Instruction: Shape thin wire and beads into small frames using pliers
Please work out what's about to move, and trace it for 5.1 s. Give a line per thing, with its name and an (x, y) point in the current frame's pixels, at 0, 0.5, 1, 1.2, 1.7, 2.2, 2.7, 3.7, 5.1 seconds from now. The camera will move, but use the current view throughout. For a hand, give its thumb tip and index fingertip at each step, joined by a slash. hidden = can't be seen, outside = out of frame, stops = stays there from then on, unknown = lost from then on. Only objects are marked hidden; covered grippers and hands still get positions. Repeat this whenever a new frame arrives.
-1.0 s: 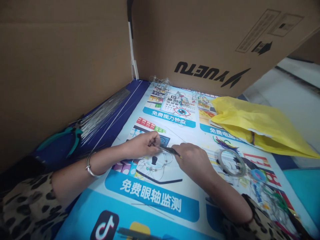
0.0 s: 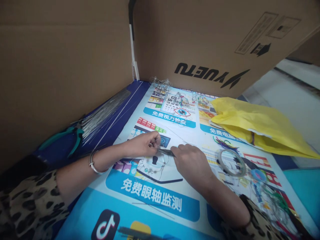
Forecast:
left hand: (157, 153)/(158, 147) (157, 152)/(158, 146) (157, 152)/(158, 146) (161, 151)/(158, 145) (160, 150)/(158, 146) (158, 151)/(158, 146) (157, 152)/(157, 145) (162, 146)/(157, 142) (160, 147)/(160, 149)

